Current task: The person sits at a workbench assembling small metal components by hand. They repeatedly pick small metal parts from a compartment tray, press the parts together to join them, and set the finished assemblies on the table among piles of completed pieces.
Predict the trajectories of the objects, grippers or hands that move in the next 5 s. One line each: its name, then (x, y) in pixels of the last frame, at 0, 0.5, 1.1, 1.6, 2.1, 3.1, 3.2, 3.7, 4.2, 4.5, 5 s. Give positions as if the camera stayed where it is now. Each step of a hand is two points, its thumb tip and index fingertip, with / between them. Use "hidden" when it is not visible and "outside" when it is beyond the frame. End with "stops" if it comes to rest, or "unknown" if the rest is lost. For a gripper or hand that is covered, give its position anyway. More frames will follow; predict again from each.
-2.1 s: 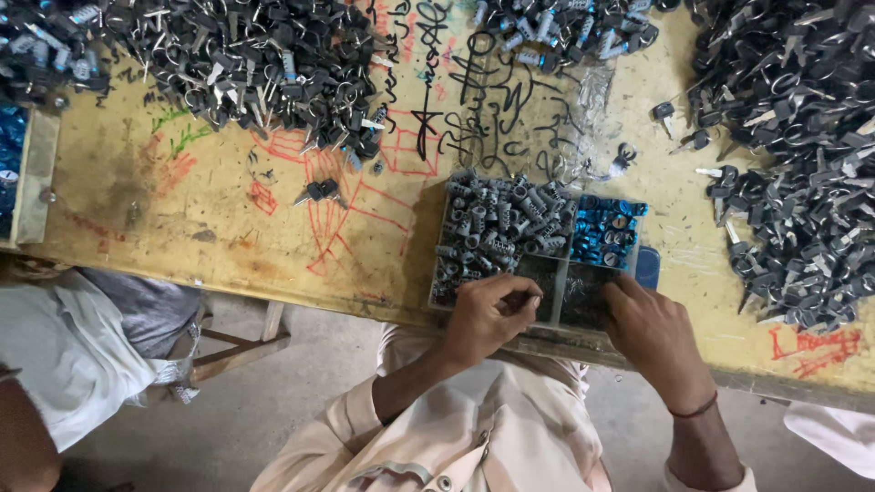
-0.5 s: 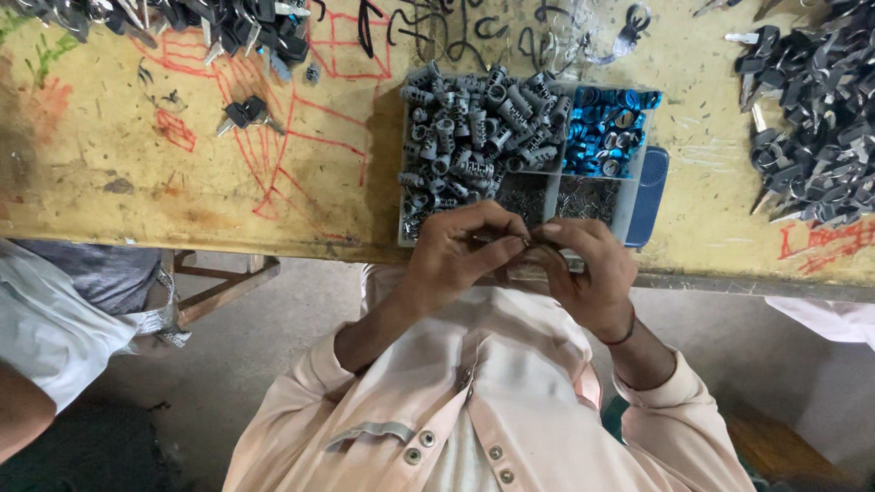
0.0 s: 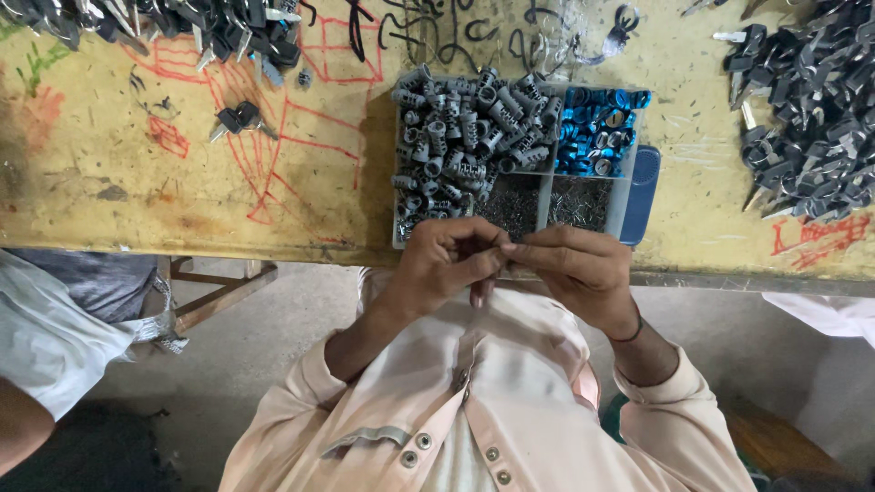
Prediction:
grey lock cylinder: hidden hidden (544, 161) (534, 245) (517, 240) (520, 255) (515, 250) (522, 253) (521, 254) (518, 236) hidden
shiny blue lock cap: hidden hidden hidden hidden hidden hidden hidden hidden (619, 140) (609, 180) (533, 221)
left hand: (500, 255)/(507, 252) (500, 263)/(505, 259) (503, 257)/(511, 256) (517, 250)/(516, 251) (509, 247)/(502, 246) (516, 264)/(518, 242) (514, 264)/(517, 242) (517, 260)/(518, 243) (512, 265)/(510, 254) (505, 260)/(516, 246) (508, 257)/(515, 245)
right hand: (525, 260)/(513, 246) (519, 265)/(514, 250) (543, 174)/(554, 153) (545, 245)/(537, 224) (551, 248)/(527, 229) (510, 268)/(524, 232) (547, 252)/(550, 224) (610, 146)/(626, 138) (631, 156)/(626, 129) (609, 205)/(604, 179) (551, 224)/(558, 222)

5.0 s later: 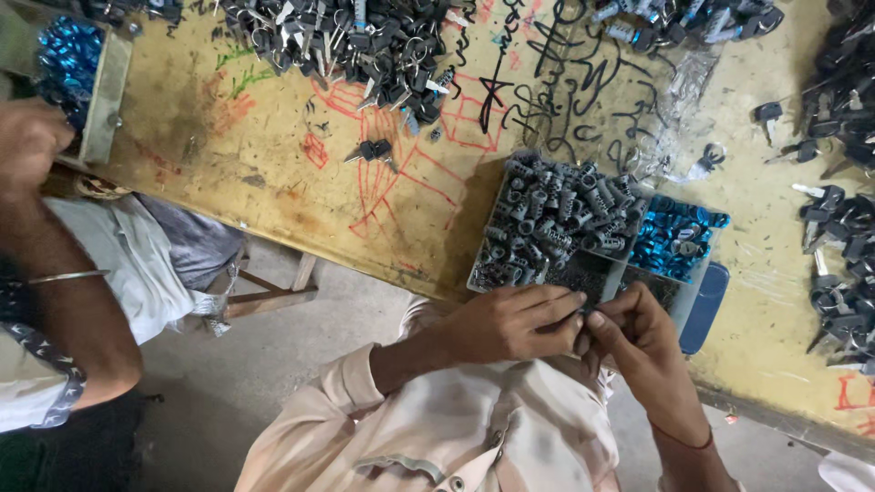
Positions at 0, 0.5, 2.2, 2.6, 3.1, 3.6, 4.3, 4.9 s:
shiny blue lock cap: (587, 310) hidden (645, 311) (607, 324) (600, 355) (661, 340) (766, 314) (766, 314)
black-headed keys on a ring: hidden hidden hidden (630, 337) (630, 344) (631, 351) (772, 332) (772, 332)
left hand: (555, 336)/(566, 325) (582, 329)/(595, 308) (633, 332)/(645, 307) (582, 333)/(606, 305) (580, 362)/(602, 345) (596, 363)/(625, 321) (444, 288)/(465, 275) (420, 282)/(441, 266)
right hand: (602, 319)/(609, 320) (595, 311)/(596, 278) (862, 258)/(848, 251) (642, 340)/(650, 305) (638, 380)/(608, 322) (649, 352)/(656, 307) (552, 312)/(555, 293) (543, 318)/(545, 291)

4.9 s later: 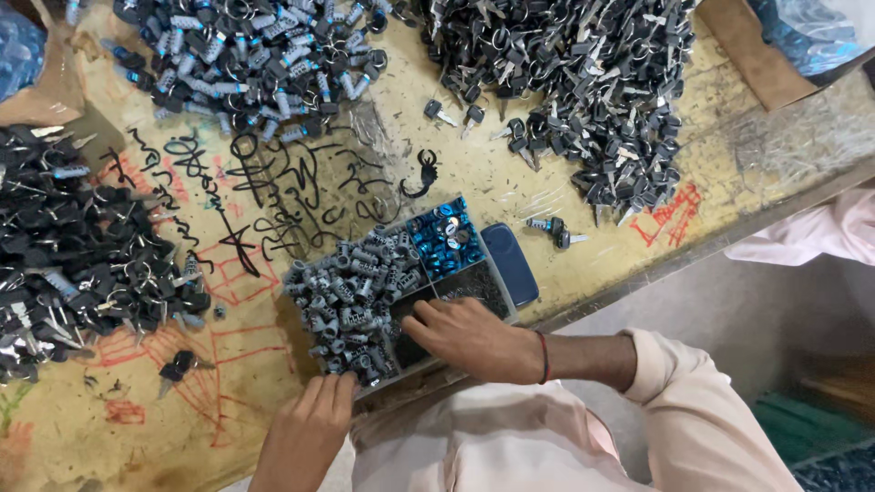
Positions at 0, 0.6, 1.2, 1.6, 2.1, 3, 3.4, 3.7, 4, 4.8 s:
tiny metal lock part: hidden hidden (436, 318) (437, 318) (446, 320) (446, 329) (453, 332) (456, 335) (466, 330) (462, 328)
left hand: (338, 407)/(343, 379) (392, 390)/(387, 353) (422, 337)/(422, 326) (428, 338)/(429, 324) (437, 342)/(435, 324) (444, 340)/(441, 329) (451, 340)/(451, 334) (454, 342)/(451, 334) (466, 336)/(462, 330) (456, 331)/(458, 321)
right hand: (443, 346)/(425, 327) (436, 323)/(435, 314) (447, 316)/(446, 315) (442, 325)/(439, 331) (452, 322)/(446, 325) (459, 322)/(454, 296) (499, 286)/(499, 271) (502, 280)/(497, 273) (497, 280)/(496, 270) (468, 331)/(463, 319)

